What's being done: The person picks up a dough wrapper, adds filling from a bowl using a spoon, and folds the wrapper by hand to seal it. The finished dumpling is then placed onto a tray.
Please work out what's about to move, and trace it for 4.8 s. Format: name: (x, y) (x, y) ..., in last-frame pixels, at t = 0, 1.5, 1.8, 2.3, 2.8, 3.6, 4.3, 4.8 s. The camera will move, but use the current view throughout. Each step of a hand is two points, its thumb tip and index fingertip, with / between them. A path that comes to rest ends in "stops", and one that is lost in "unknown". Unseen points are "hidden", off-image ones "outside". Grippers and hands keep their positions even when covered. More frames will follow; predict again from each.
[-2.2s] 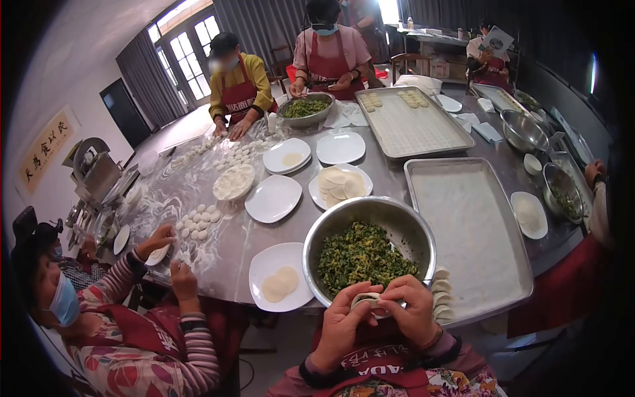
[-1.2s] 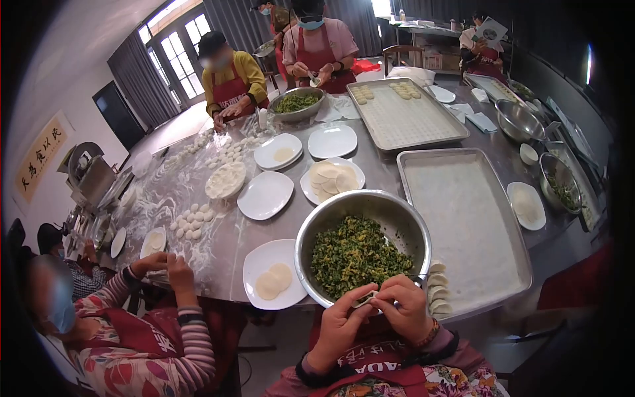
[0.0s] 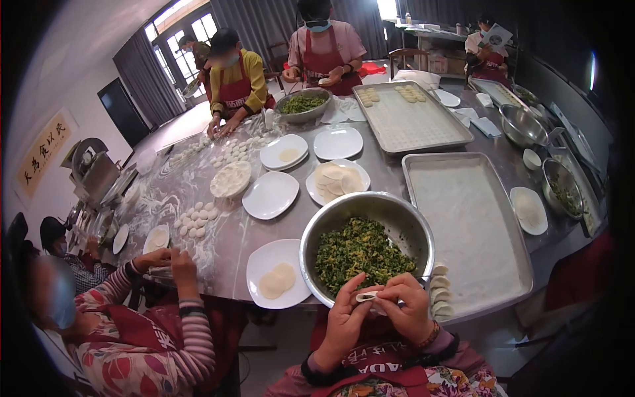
folded dumpling: (368, 297) (375, 303) (374, 304) (378, 303) (380, 309) (371, 303) stops
left hand: (369, 301)/(364, 276) (374, 307)/(371, 281) (375, 309)/(373, 281) (375, 310)/(362, 276) (375, 311)/(377, 290) (373, 308)/(367, 291) (365, 300)/(374, 285) (356, 296)/(372, 284)
right hand: (377, 302)/(381, 295) (373, 298)/(377, 291) (373, 301)/(376, 296) (370, 311)/(366, 289) (373, 310)/(368, 299) (371, 304)/(365, 296) (380, 295)/(374, 283) (378, 296)/(375, 278)

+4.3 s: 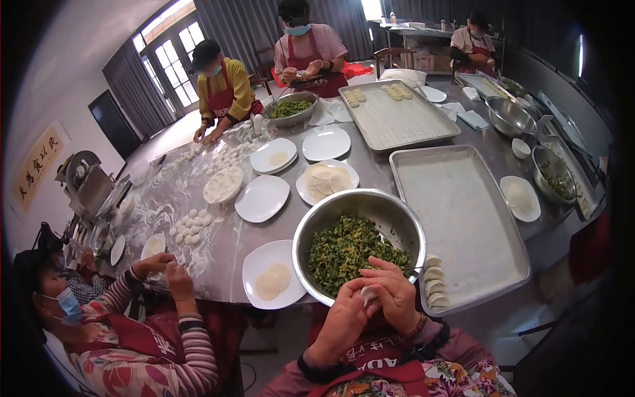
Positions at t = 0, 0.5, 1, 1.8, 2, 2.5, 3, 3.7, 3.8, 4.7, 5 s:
folded dumpling: (368, 295) (367, 295) (363, 299) (361, 304) (360, 305) hidden hidden (366, 299) (367, 300) (388, 291) (427, 227)
left hand: (357, 293)/(366, 278) (348, 290)/(364, 278) (346, 290)/(364, 282) (349, 285)/(374, 281) (351, 284)/(376, 283) (357, 284)/(378, 293) (358, 282)/(364, 307) (359, 283)/(380, 281) (359, 284)/(381, 282) (354, 271)/(384, 264) (324, 262)/(337, 246)
right hand: (372, 287)/(365, 276) (370, 289)/(367, 271) (367, 294)/(360, 282) (367, 299)/(358, 292) (365, 300)/(358, 297) (363, 309)/(356, 302) (358, 313)/(351, 305) (371, 298)/(367, 293) (374, 298)/(369, 292) (385, 296)/(380, 274) (426, 233)/(422, 217)

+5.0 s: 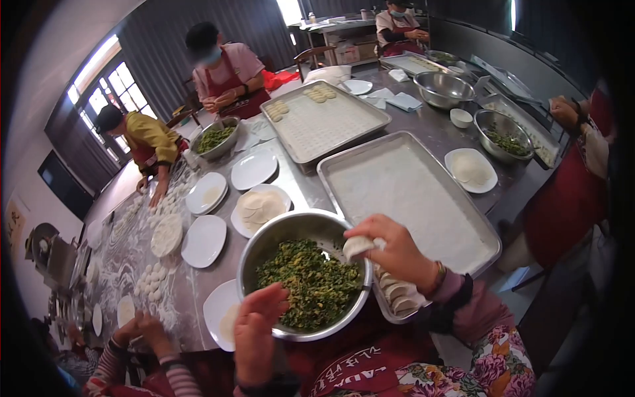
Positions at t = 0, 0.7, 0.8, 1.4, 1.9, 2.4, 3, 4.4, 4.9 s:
folded dumpling: (358, 246) (378, 254) stops
round dough wrapper: (229, 326) (229, 326) (229, 326) (229, 326) (235, 325) (235, 331) (238, 331) (234, 332) (237, 336)
left hand: (250, 313)/(266, 289) (203, 314)/(204, 309) (201, 316)/(201, 311) (222, 324)/(217, 315) (223, 324)/(222, 321) (228, 331)/(223, 327) stops
right hand: (359, 253)/(350, 237) (378, 251)/(377, 248) (378, 252)/(376, 248) (382, 265)/(376, 252) (370, 294)/(360, 275) (357, 301)/(353, 296) (364, 306)/(358, 289) (221, 369)/(204, 350) unknown

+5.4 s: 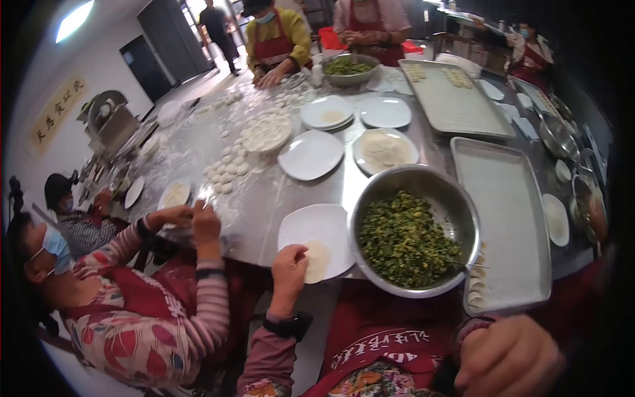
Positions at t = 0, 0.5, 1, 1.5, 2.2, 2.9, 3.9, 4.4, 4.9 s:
round dough wrapper: (314, 264) (311, 264) (308, 271) (307, 277) (344, 298) (428, 234) (331, 246) (367, 246) (376, 244)
flat metal filling spoon: (468, 266) (468, 266) (468, 266) (468, 266) (468, 266) hidden (463, 261) (459, 227) (463, 230)
left hand: (304, 259)/(304, 251) (304, 261)/(304, 248) (300, 267)/(298, 258) (304, 273)/(303, 265) (303, 254)/(306, 246) (400, 253)/(420, 241) (332, 241)/(333, 231) (349, 242)/(363, 232) (355, 238)/(373, 230)
right hand: outside (315, 295)/(312, 258) (313, 290)/(315, 253) (309, 278)/(306, 268) (351, 290)/(345, 282) (441, 247)/(441, 232) (466, 262)/(466, 254) (472, 225)/(468, 221) (477, 222)/(469, 223)

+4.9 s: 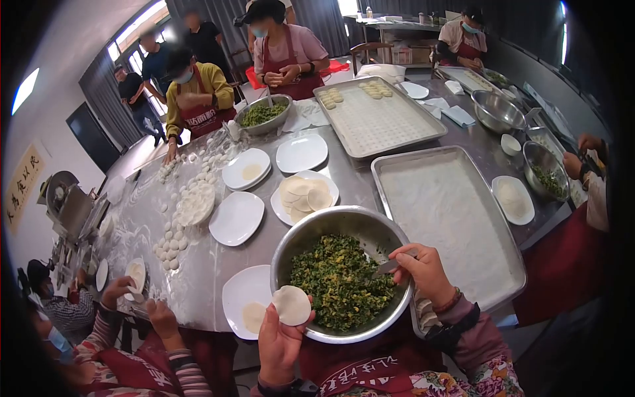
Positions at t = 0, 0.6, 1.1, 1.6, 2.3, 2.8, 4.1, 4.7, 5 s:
round dough wrapper: (291, 305) (345, 280) (334, 286) (336, 281) (338, 293) (324, 299) (342, 317) (325, 313) (330, 311)
flat metal filling spoon: (387, 267) (378, 275) (380, 267) (370, 265) (377, 281) (371, 270) (406, 295) stops
left hand: (266, 306)/(287, 291) (313, 277)/(341, 262) (298, 282)/(333, 267) (298, 279)/(333, 262) (301, 289)/(338, 277) (282, 296)/(319, 280) (352, 323)/(346, 298) (331, 323)/(318, 297) (334, 321)/(323, 298)
right hand: (400, 256)/(392, 258) (404, 278)/(400, 270) (419, 256)/(408, 256) (403, 251)/(394, 251) (408, 262)/(397, 264) (416, 254)/(404, 254) (350, 310)/(350, 304) (346, 318)/(344, 307) (346, 319)/(348, 306)

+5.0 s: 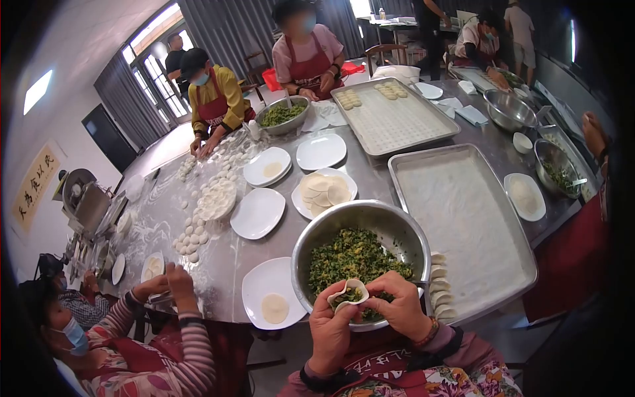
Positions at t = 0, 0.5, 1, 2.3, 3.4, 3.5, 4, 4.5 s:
round dough wrapper: (348, 296) (349, 299) (350, 303) (354, 310) (355, 304) (354, 305) stops
left hand: (352, 305)/(342, 283) (352, 306)/(345, 288) (355, 311)/(352, 293) (357, 315)/(356, 296) (361, 308)/(358, 293) (362, 308)/(358, 293) (358, 311)/(355, 291) (360, 315)/(357, 294)
right hand: (363, 303)/(366, 291) (364, 300)/(365, 294) (366, 300)/(366, 295) (363, 310)/(367, 304) stops

